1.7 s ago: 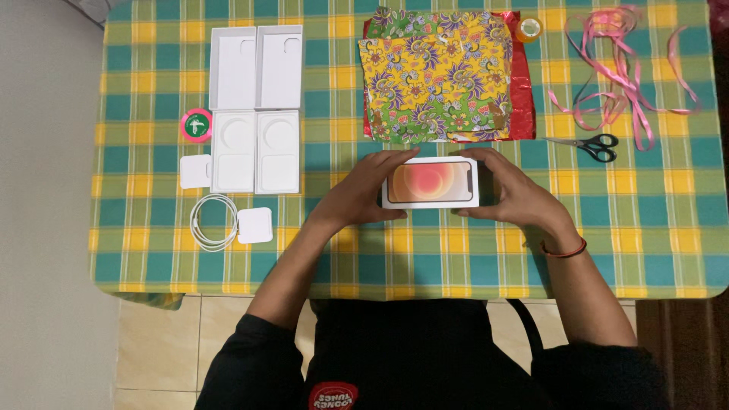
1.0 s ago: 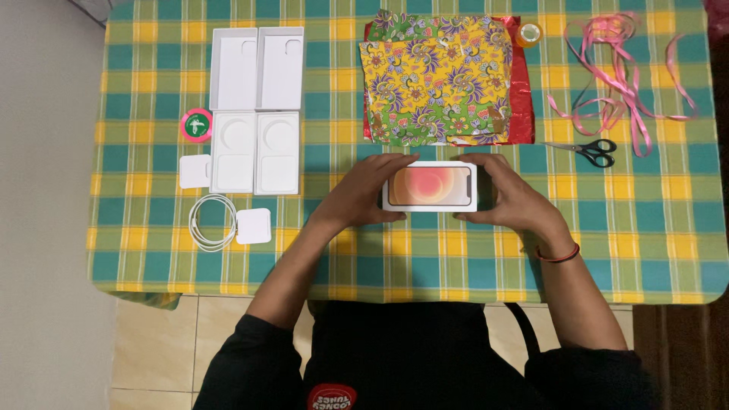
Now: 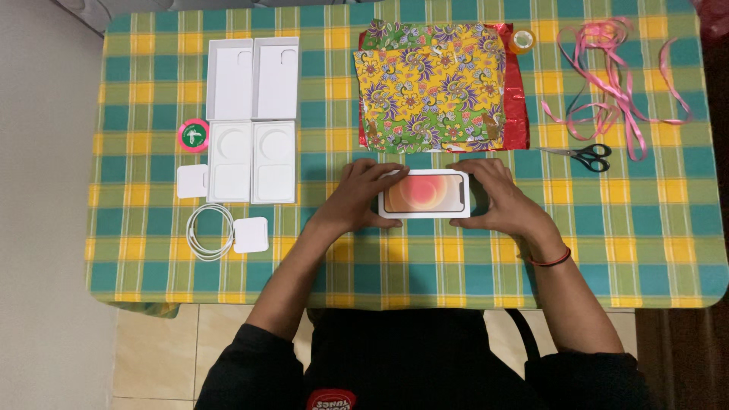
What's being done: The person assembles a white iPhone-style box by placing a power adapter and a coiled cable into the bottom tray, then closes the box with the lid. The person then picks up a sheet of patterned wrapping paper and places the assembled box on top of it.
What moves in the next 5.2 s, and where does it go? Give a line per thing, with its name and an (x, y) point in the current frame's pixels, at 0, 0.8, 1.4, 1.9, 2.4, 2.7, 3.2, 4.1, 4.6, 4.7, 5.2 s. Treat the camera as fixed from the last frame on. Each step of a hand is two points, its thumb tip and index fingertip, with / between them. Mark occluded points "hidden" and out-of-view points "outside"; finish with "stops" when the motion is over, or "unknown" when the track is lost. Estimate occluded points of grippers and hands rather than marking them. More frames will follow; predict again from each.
white iPhone box with phone picture: (425, 194) (425, 188) (430, 161) (420, 70) (416, 56) (417, 57) (426, 59) (409, 69) (407, 69) (409, 68) (430, 71)
left hand: (394, 228)/(407, 171) (381, 213)/(406, 174) (389, 182)/(401, 143) (373, 94)/(374, 51) (373, 79)/(370, 35) (370, 82)/(369, 37) (381, 92)/(372, 44) (385, 93)/(388, 54) (392, 97)/(398, 57) (394, 93)/(399, 54) (402, 97)/(399, 54)
right hand: (456, 226)/(453, 170) (457, 218)/(455, 165) (473, 176)/(468, 142) (471, 97)/(471, 50) (466, 77)/(469, 35) (465, 76)/(465, 33) (467, 74)/(471, 36) (447, 85)/(447, 44) (438, 98)/(433, 49) (438, 100)/(435, 52) (450, 90)/(454, 49)

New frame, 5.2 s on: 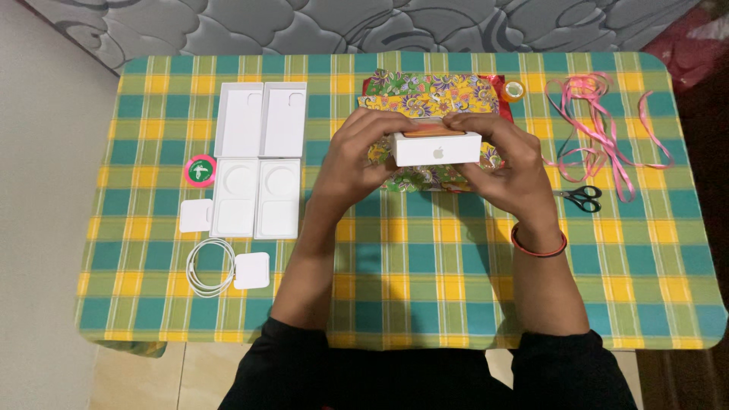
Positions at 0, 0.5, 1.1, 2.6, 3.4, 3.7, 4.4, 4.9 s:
white iPhone box with phone picture: (436, 142) (436, 134) (433, 134) (430, 135) (428, 122) (430, 124) (432, 129) (424, 130)
left hand: (410, 163)/(409, 127) (407, 145)/(411, 113) (401, 145)/(407, 113) (393, 141)/(409, 109) (401, 142)/(403, 111) (398, 143)/(406, 111) (399, 150)/(395, 112) (401, 149)/(409, 116)
right hand: (454, 158)/(458, 125) (449, 160)/(455, 118) (444, 159)/(446, 123) (445, 165)/(438, 127) (471, 142)/(474, 102) (462, 139)/(462, 105) (462, 144)/(466, 113) (458, 148)/(457, 113)

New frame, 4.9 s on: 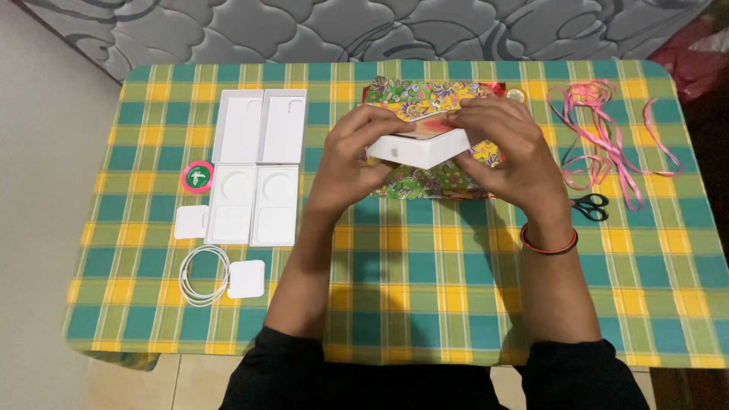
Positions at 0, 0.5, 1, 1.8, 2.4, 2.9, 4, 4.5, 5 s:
white iPhone box with phone picture: (424, 140) (436, 145) (435, 131) (419, 127) (419, 134) (423, 117) (419, 122) (422, 122) (410, 123)
left hand: (402, 159)/(409, 126) (416, 173)/(423, 132) (403, 134)/(410, 111) (376, 127)/(382, 96) (368, 111)/(379, 91) (385, 125)/(361, 82) (402, 132)/(382, 80) (418, 137)/(395, 86) (394, 121)/(396, 89)
right hand: (459, 158)/(456, 122) (462, 160)/(458, 128) (451, 153)/(464, 138) (437, 162)/(449, 105) (461, 124)/(462, 98) (469, 123)/(472, 98) (443, 142)/(443, 121) (432, 145)/(448, 118) (413, 173)/(422, 105)

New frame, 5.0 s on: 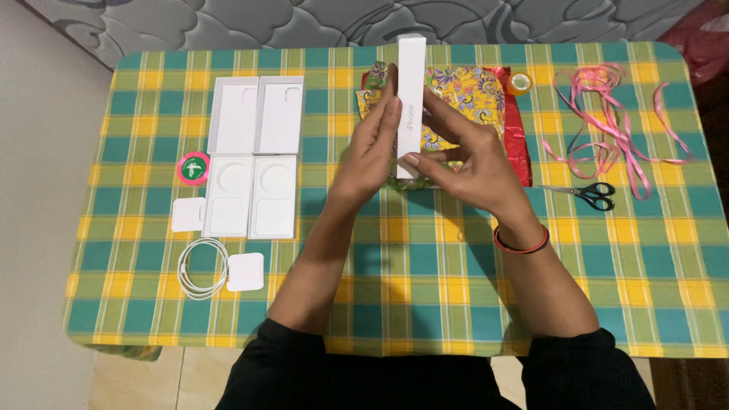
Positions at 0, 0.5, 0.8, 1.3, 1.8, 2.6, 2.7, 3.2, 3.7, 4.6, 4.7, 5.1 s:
white iPhone box with phone picture: (410, 107) (401, 102) (400, 99) (402, 100) (407, 105) (413, 103) (414, 104) (415, 115) (416, 125) (415, 127) (415, 123) (411, 111)
left hand: (393, 105)/(395, 69) (409, 113)/(411, 84) (392, 106)/(389, 73) (375, 103)/(372, 73) (376, 104)/(376, 71) (390, 106)/(376, 66) (391, 106)/(376, 64) (391, 107)/(373, 65) (388, 106)/(391, 85) (387, 106)/(400, 94) (388, 108)/(387, 82) (386, 110)/(381, 80)
right hand: (413, 161)/(422, 88) (417, 157)/(411, 104) (421, 140)/(423, 102) (422, 137)/(445, 73) (429, 134)/(438, 84) (437, 127)/(448, 82) (437, 127)/(449, 80) (442, 120)/(451, 76) (446, 114)/(444, 90) (448, 111)/(444, 94) (446, 115)/(448, 89) (435, 125)/(440, 98)

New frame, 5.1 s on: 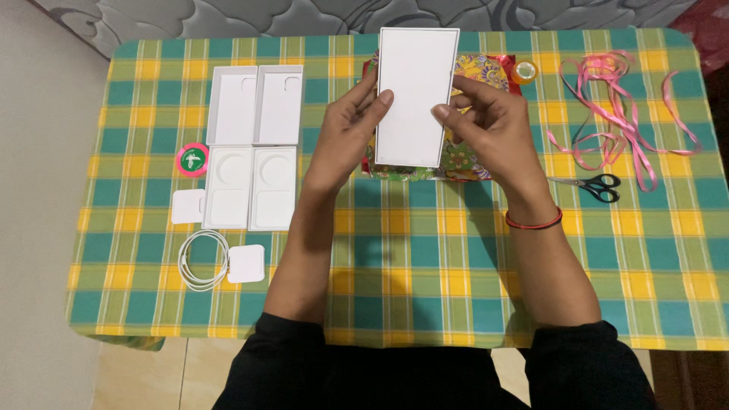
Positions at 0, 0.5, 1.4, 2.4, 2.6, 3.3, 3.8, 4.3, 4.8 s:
white iPhone box with phone picture: (415, 97) (404, 79) (397, 85) (443, 147) (448, 179) (496, 220) (557, 225) (585, 227) (591, 227)
left hand: (388, 96)/(384, 65) (401, 107)/(394, 79) (390, 110)/(389, 83) (425, 184)/(402, 125) (430, 212)/(406, 153) (472, 251)/(446, 187) (527, 252)/(506, 191) (547, 253)/(529, 199) (559, 258)/(552, 200)
right hand: (439, 112)/(444, 83) (428, 115)/(444, 90) (469, 94)/(486, 58) (486, 153)/(490, 126) (488, 185)/(495, 160) (530, 227)/(536, 209) (594, 229)/(598, 215) (622, 229)/(621, 219) (622, 227)/(636, 215)

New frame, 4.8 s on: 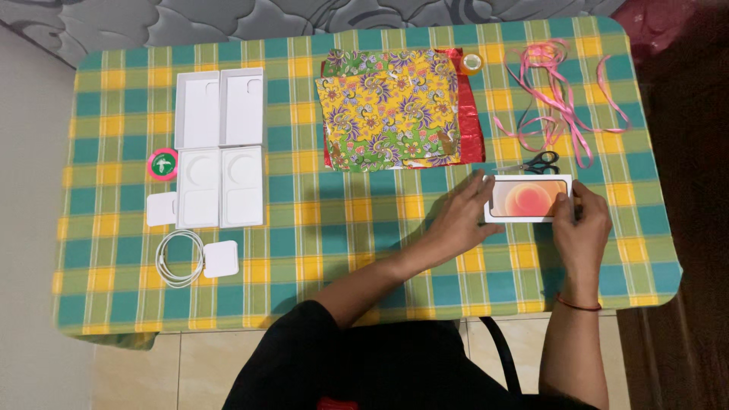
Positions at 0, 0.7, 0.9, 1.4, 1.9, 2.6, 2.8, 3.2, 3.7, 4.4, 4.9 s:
yellow and green floral wrapping paper sheet: (390, 117) (390, 117) (390, 117) (376, 117) (374, 117) (379, 109) (381, 110) (375, 118) (375, 128) (376, 170) (374, 171)
left hand: (503, 230)/(493, 176) (388, 171)/(378, 135) (383, 168)/(377, 136) (381, 174)/(375, 144) (381, 171)/(373, 139) (350, 160)/(345, 131) (340, 156)/(340, 127) (323, 158)/(325, 118) (330, 171)/(309, 128) (331, 211)/(328, 172) (310, 209)/(319, 178)
right hand: (562, 196)/(575, 184) (439, 168)/(459, 128) (434, 161)/(442, 124) (444, 159)/(436, 136) (451, 147)/(441, 126) (445, 162)/(441, 151) (446, 166)/(444, 154) (447, 178)/(448, 170) (454, 180)/(456, 172) (458, 195)/(457, 172) (469, 183)/(461, 167)

